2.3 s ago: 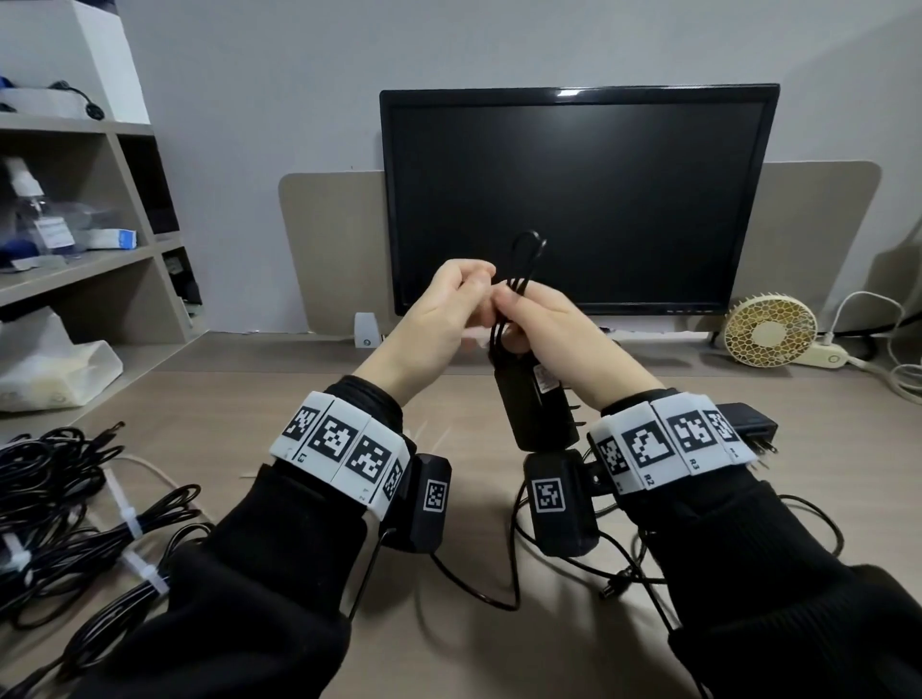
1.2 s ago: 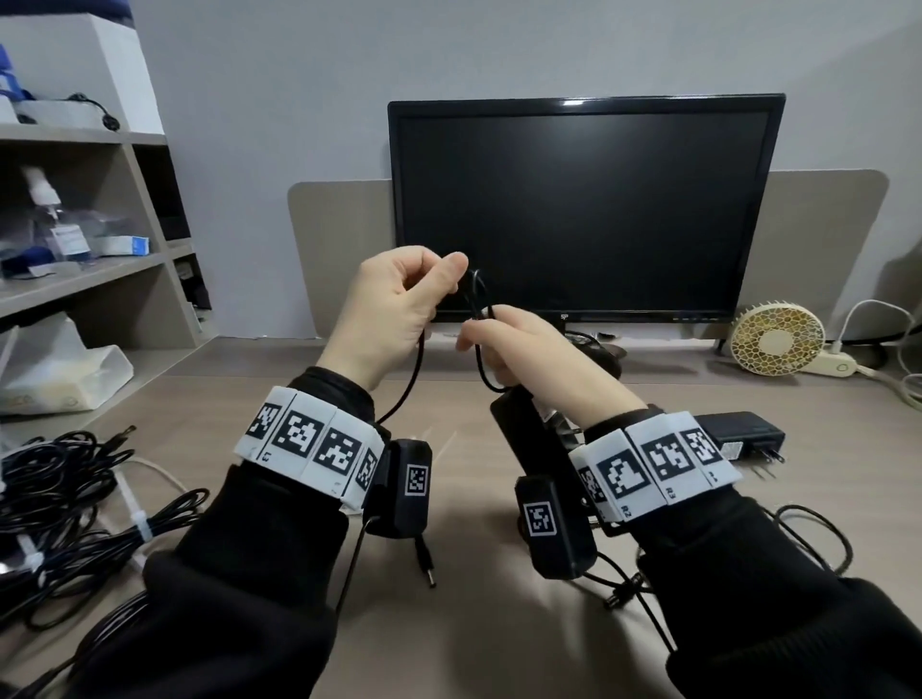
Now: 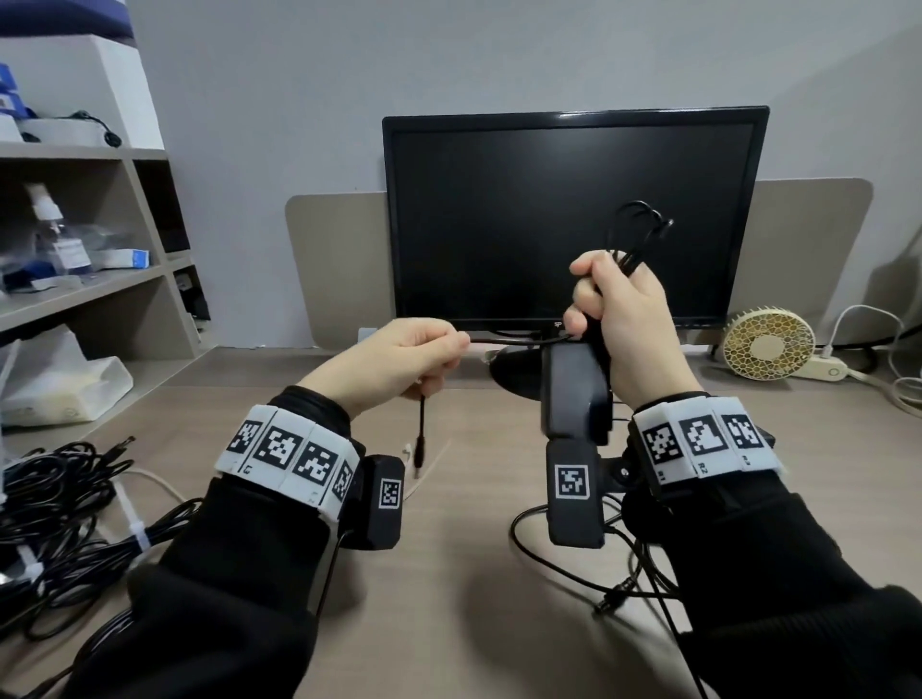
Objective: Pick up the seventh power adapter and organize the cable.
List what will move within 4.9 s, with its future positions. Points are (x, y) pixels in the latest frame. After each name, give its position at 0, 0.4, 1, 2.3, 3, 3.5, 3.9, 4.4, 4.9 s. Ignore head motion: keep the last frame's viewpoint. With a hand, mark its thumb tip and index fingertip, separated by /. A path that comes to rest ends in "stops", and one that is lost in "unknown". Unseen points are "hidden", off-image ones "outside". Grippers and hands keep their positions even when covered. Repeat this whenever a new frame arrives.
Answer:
black power adapter with cable: (576, 386) (517, 429) (481, 451) (525, 429) (519, 431) (492, 432) (479, 433) (519, 413) (532, 429)
white zip tie: hidden hidden hidden hidden (415, 274) (456, 301) (521, 296) (549, 281) (534, 287)
left hand: (467, 327)/(448, 363) (438, 274)/(434, 293) (442, 250)/(478, 271) (391, 464)/(385, 461) (405, 295)/(405, 300) (412, 259)/(436, 255) (437, 259)/(463, 256) (456, 272)/(488, 264) (489, 299)/(525, 251)
right hand: (583, 263)/(570, 275) (462, 312)/(462, 340) (430, 339)/(430, 363) (484, 315)/(483, 334) (477, 316)/(477, 335) (481, 304)/(473, 322) (475, 302)/(467, 314) (499, 290)/(480, 295) (486, 321)/(487, 338)

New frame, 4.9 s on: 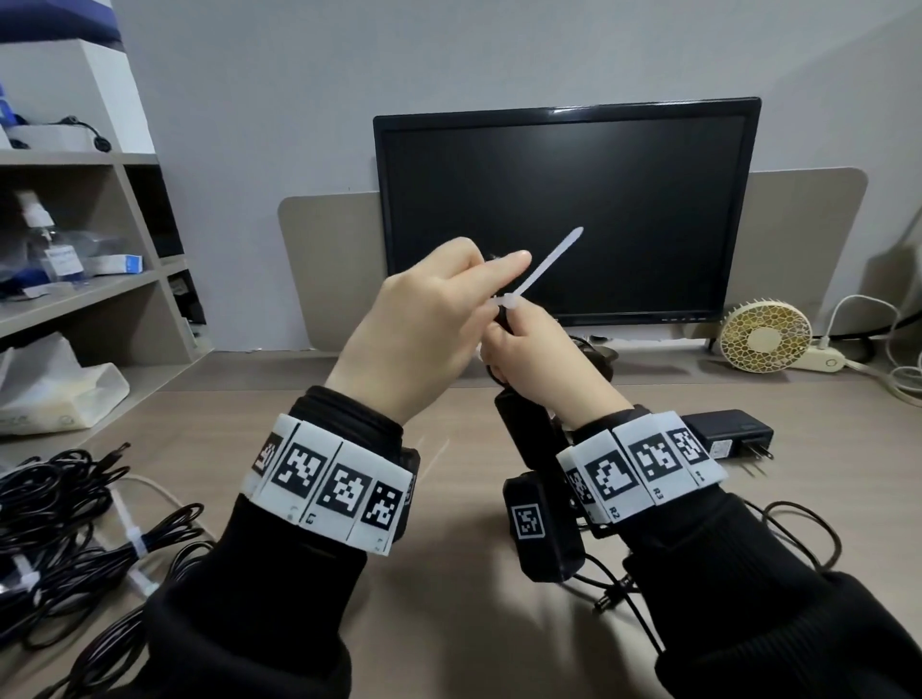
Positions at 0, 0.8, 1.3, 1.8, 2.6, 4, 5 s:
black power adapter with cable: (529, 427) (513, 443) (520, 437) (535, 420) (527, 420) (537, 416) (522, 425)
white zip tie: (527, 284) (505, 314) (490, 280) (498, 313) (495, 320) (502, 321) (488, 328)
left hand: (482, 296)/(518, 248) (476, 326)/(477, 328) (456, 310)/(456, 289) (448, 304)/(431, 289) (477, 306)/(471, 296) (480, 312)/(468, 305) (487, 314)/(470, 306)
right hand: (481, 319)/(482, 336) (498, 324)/(496, 323) (516, 273)/(512, 307) (522, 276)/(536, 305) (502, 287)/(516, 307) (509, 284)/(523, 302) (483, 292)/(475, 313)

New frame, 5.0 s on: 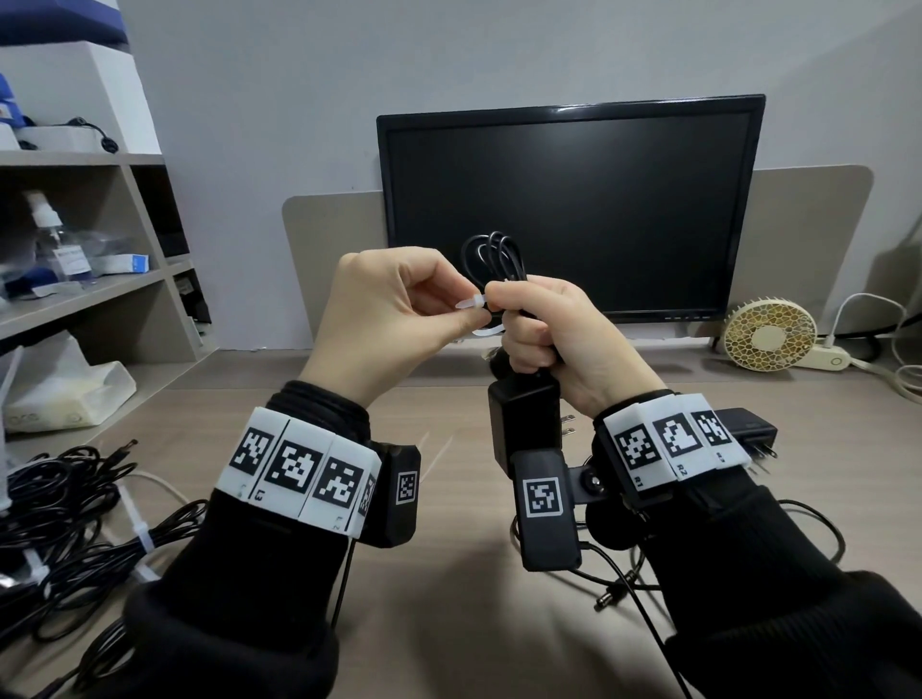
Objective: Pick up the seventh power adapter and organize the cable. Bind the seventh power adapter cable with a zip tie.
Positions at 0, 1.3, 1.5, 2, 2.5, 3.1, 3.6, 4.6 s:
black power adapter with cable: (524, 422) (512, 440) (518, 435) (515, 430) (536, 417) (434, 432) outside hidden
white zip tie: (491, 326) (550, 281) (550, 293) hidden hidden (398, 280) (96, 394) hidden
left hand: (490, 312)/(473, 304) (494, 315)/(468, 305) (463, 326)/(429, 314) (478, 293)/(492, 322) (491, 273)/(416, 326) (407, 386)/(335, 275) outside (87, 526)/(61, 495)
right hand: (486, 290)/(478, 311) (491, 300)/(526, 325) (494, 303)/(548, 318) (480, 304)/(496, 324) (484, 274)/(515, 307) (438, 274)/(444, 292) (127, 405)/(110, 421) (185, 465)/(182, 503)

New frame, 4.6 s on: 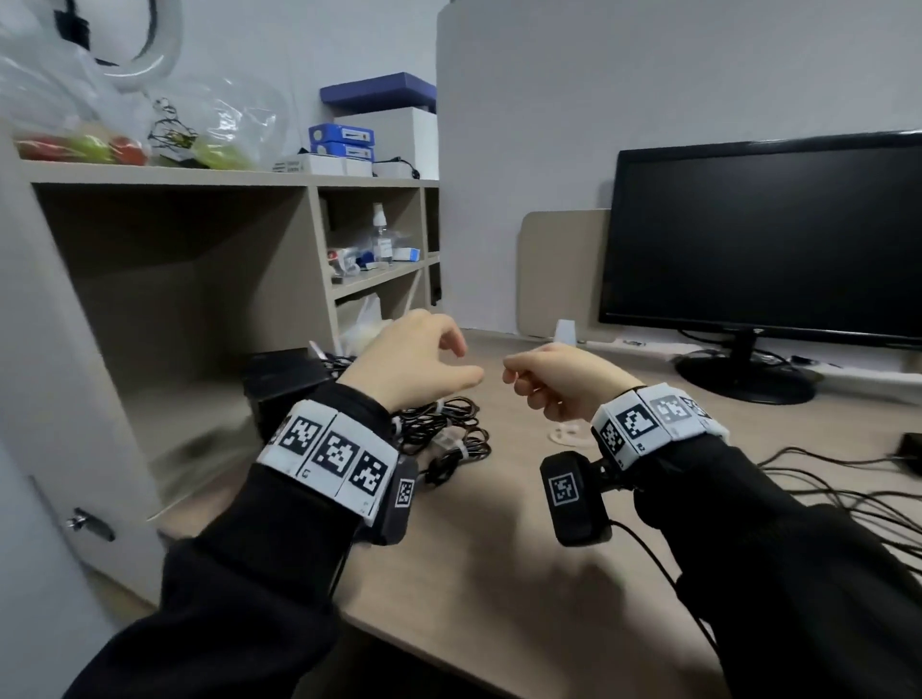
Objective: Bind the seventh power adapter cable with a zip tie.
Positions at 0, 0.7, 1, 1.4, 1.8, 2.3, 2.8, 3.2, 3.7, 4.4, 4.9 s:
black power adapter with cable: hidden outside outside (882, 398) (762, 355) (788, 352) (786, 387) (739, 384) (792, 379) (801, 368) (797, 387)
left hand: (485, 370)/(469, 355) outside outside/(907, 542) (858, 338)/(847, 355) (741, 289)/(748, 311) (715, 310)/(708, 312) (714, 272)/(710, 287) (732, 269)/(734, 273) (755, 354)/(762, 349) (723, 320)/(696, 333) (713, 323)/(698, 324)
right hand: (501, 364)/(505, 382) outside outside (894, 337)/(889, 347) (741, 312)/(740, 311) (769, 288)/(745, 301) (749, 344)/(715, 334) (717, 305)/(730, 339) (778, 279)/(753, 297) (775, 268)/(750, 296) (707, 320)/(734, 349)

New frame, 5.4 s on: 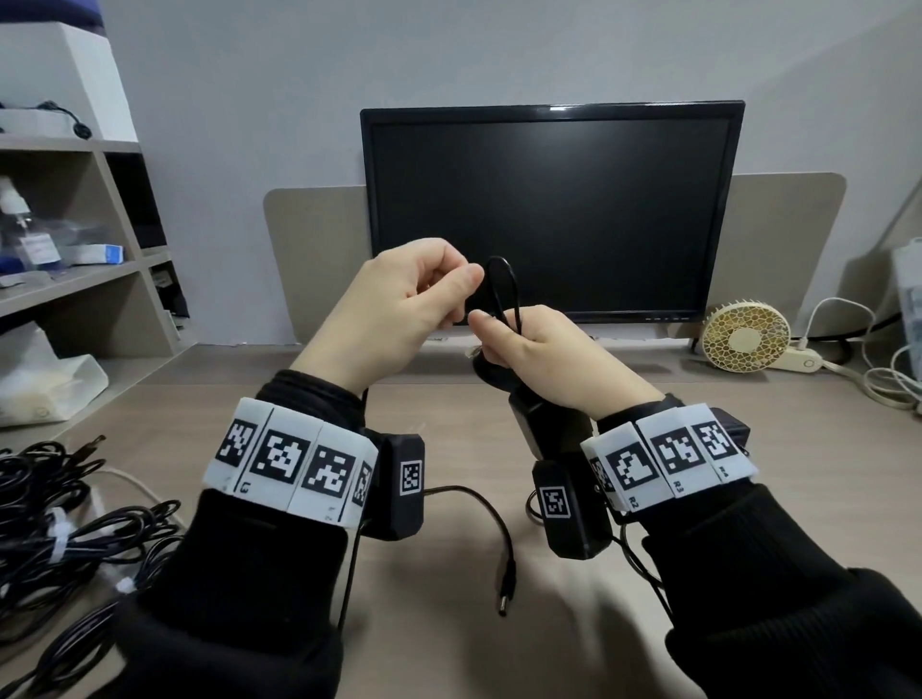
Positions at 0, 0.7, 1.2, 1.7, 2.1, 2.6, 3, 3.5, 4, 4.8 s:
black power adapter with cable: (550, 425) (539, 427) (552, 405) (566, 364) (578, 393) (540, 422) (536, 429) (535, 419) (552, 396) (563, 390)
left hand: (482, 266)/(472, 298) (470, 249)/(461, 260) (519, 315)/(498, 303) (498, 359)/(492, 400) (459, 286)/(436, 323) (438, 236)/(475, 257) (494, 276)/(517, 272) (492, 270)/(492, 292) (528, 340)/(541, 333) (447, 289)/(456, 293)
right hand: (468, 312)/(506, 359) (438, 341)/(451, 372) (516, 264)/(508, 317) (609, 213)/(610, 257) (556, 238)/(546, 286) (488, 287)/(463, 331) (449, 343)/(458, 355) (486, 273)/(514, 343) (546, 227)/(543, 300) (553, 245)/(540, 287)

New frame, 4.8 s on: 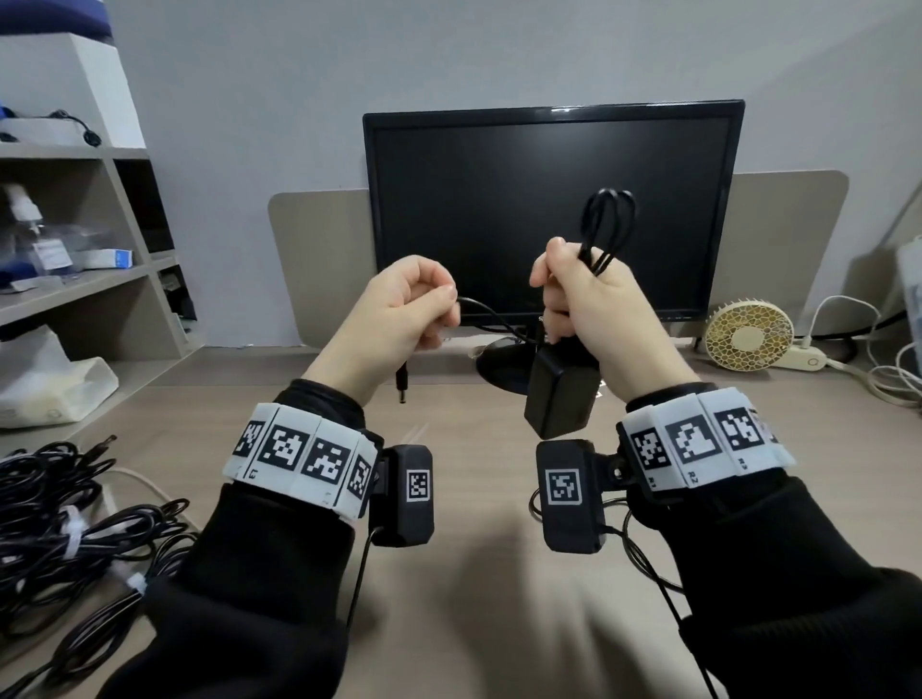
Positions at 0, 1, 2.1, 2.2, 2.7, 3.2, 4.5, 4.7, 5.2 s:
black power adapter with cable: (562, 389) (494, 432) (514, 437) (512, 444) (546, 410) (551, 407) (497, 448) (508, 430) (521, 420)
white zip tie: hidden hidden hidden hidden hidden hidden (450, 289) (444, 287) (473, 278)
left hand: (448, 290)/(456, 294) (459, 268)/(497, 225) (493, 281)/(483, 288) (489, 280)/(487, 271) (412, 451)/(388, 442) (372, 454)/(364, 447) (451, 281)/(463, 254) (450, 280)/(457, 252) (450, 234)/(468, 262)
right hand: (552, 246)/(538, 288) (478, 247)/(474, 328) (436, 310)/(453, 354) (442, 310)/(463, 353) (513, 265)/(516, 306) (511, 262)/(512, 303) (445, 302)/(458, 322) (465, 285)/(458, 295) (484, 273)/(474, 309)

